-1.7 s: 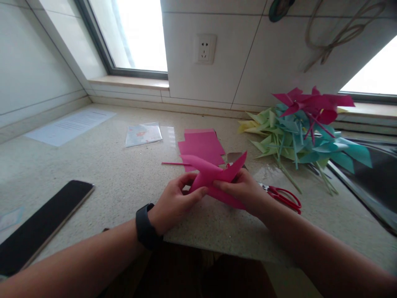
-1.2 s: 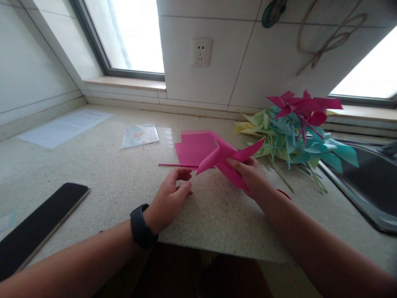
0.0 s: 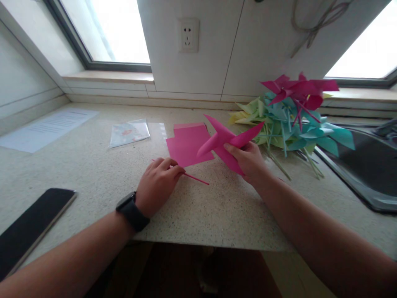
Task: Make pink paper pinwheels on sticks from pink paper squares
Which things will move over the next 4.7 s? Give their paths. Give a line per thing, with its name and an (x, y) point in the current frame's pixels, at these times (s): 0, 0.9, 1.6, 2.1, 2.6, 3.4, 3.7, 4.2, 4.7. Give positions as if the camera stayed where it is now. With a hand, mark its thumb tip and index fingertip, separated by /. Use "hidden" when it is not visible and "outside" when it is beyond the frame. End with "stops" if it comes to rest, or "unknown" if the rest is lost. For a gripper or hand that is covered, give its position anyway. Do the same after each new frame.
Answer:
pink paper pinwheel head: (226, 144) (226, 143) (225, 145) (214, 165) (212, 173) (212, 182) (212, 183) (212, 180) (213, 179)
thin pink stick: (182, 172) (196, 206) (193, 186) (195, 182) (189, 186) (186, 186) (186, 188) (185, 192) (187, 188)
left hand: (183, 174)/(186, 174) (203, 203)/(198, 197) (190, 191)/(196, 190) (191, 188)/(202, 179) (193, 193)/(198, 188) (194, 193)/(196, 191) (191, 196)/(197, 193) (199, 203)/(197, 199) (189, 197)/(197, 191)
right hand: (223, 145)/(225, 145) (223, 145)/(225, 145) (221, 149)/(224, 150) (212, 169)/(213, 168) (210, 185)/(211, 181) (208, 191)/(211, 194) (208, 192)/(213, 194) (209, 191)/(210, 190) (209, 192)/(210, 190)

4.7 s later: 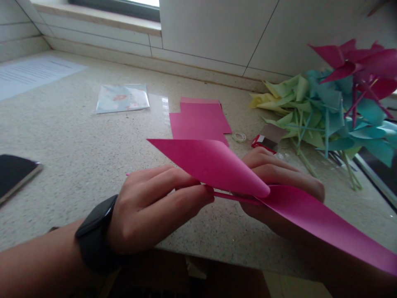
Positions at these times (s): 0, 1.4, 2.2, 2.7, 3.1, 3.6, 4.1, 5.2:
pink paper pinwheel head: (240, 178) (237, 177) (233, 176) (234, 178) (232, 178) (232, 178) (229, 174) (231, 175)
thin pink stick: (202, 191) (200, 192) (197, 188) (198, 189) (197, 189) (197, 187) (188, 183) (191, 187)
left hand: (195, 196)/(211, 192) (201, 199)/(214, 191) (201, 193)/(211, 190) (201, 193)/(213, 189) (199, 194)/(212, 190) (200, 193)/(214, 188) (199, 188)/(214, 182) (198, 189)/(216, 186)
right hand: (230, 196)/(235, 195) (230, 194)/(232, 194) (225, 196)/(226, 189) (220, 200)/(219, 188) (223, 203)/(221, 192) (221, 199)/(219, 188) (220, 194)/(217, 183) (225, 194)/(232, 199)

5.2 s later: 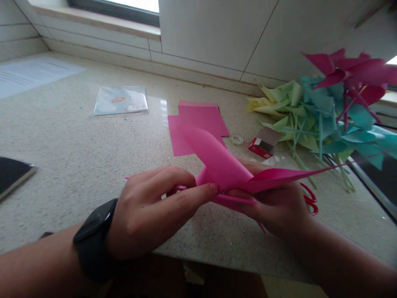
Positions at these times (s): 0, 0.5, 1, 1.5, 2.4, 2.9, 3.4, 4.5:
pink paper pinwheel head: (228, 177) (233, 183) (233, 192) (233, 195) (230, 202) (231, 196) (230, 194) (224, 184)
thin pink stick: (189, 190) (200, 200) (197, 200) (198, 202) (199, 204) (125, 172) (202, 200) (193, 192)
left hand: (196, 192)/(214, 189) (213, 203)/(205, 200) (215, 207)/(203, 201) (215, 207)/(205, 201) (215, 208)/(202, 206) (207, 203)/(205, 200) (209, 204)/(204, 200) (205, 197)/(198, 200)
right hand: (223, 197)/(229, 201) (229, 200)/(232, 202) (225, 210)/(229, 212) (223, 212)/(228, 211) (222, 218)/(222, 217) (225, 207)/(223, 209) (222, 207)/(224, 206) (214, 198)/(213, 196)

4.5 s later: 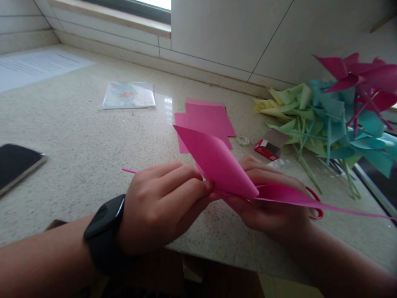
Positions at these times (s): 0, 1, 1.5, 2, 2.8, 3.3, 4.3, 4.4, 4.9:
pink paper pinwheel head: (233, 182) (237, 166) (236, 163) (243, 152) (240, 134) (228, 133) (246, 134) (247, 133) (254, 130)
thin pink stick: (202, 189) (203, 167) (205, 165) (209, 162) (208, 157) (208, 159) (211, 161) (211, 162) (210, 156)
left hand: (213, 194)/(206, 197) (203, 174)/(209, 169) (200, 173)/(210, 167) (200, 169)/(208, 164) (201, 166)/(206, 158) (204, 174)/(205, 164) (208, 174)/(204, 181) (207, 172)/(204, 180) (203, 166)/(203, 170)
right hand: (221, 196)/(223, 194) (231, 168)/(233, 174) (240, 166)/(232, 169) unknown

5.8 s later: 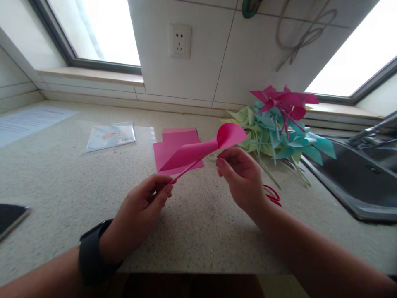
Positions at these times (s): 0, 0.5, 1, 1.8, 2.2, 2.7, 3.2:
pink paper pinwheel head: (211, 146) (215, 150) (229, 160) (232, 163) (233, 163) (230, 159) (224, 156)
thin pink stick: (180, 175) (183, 177) (189, 186) (194, 192) (195, 194) (191, 187) (188, 180)
left hand: (172, 187)/(174, 184) (172, 190)/(176, 190) (176, 196)/(180, 199) (181, 204)/(184, 207) (180, 205)/(185, 207) (177, 199)/(181, 199) (172, 193)/(178, 195)
right hand: (217, 159)/(220, 160) (220, 163)/(217, 152) (219, 169)/(221, 166) (216, 172)/(223, 161) (216, 172)/(223, 161) (220, 168)/(226, 161) (237, 170)/(235, 159)

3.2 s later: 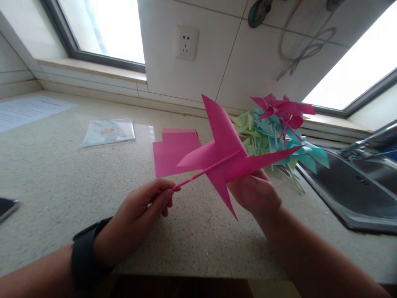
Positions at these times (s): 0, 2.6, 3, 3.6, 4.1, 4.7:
pink paper pinwheel head: (226, 159) (249, 195) (228, 159) (212, 147) (203, 145) (217, 159)
thin pink stick: (187, 181) (198, 203) (189, 186) (182, 180) (182, 178) (177, 190)
left hand: (171, 193)/(177, 196) (178, 207)/(183, 219) (176, 198)/(181, 202) (177, 192)/(178, 189) (179, 193)/(177, 188) (179, 199)/(178, 194)
right hand: (238, 174)/(236, 162) (250, 184)/(226, 177) (229, 158)/(223, 153) (245, 147)/(252, 144) (210, 189)/(212, 190) (224, 181)/(217, 175)

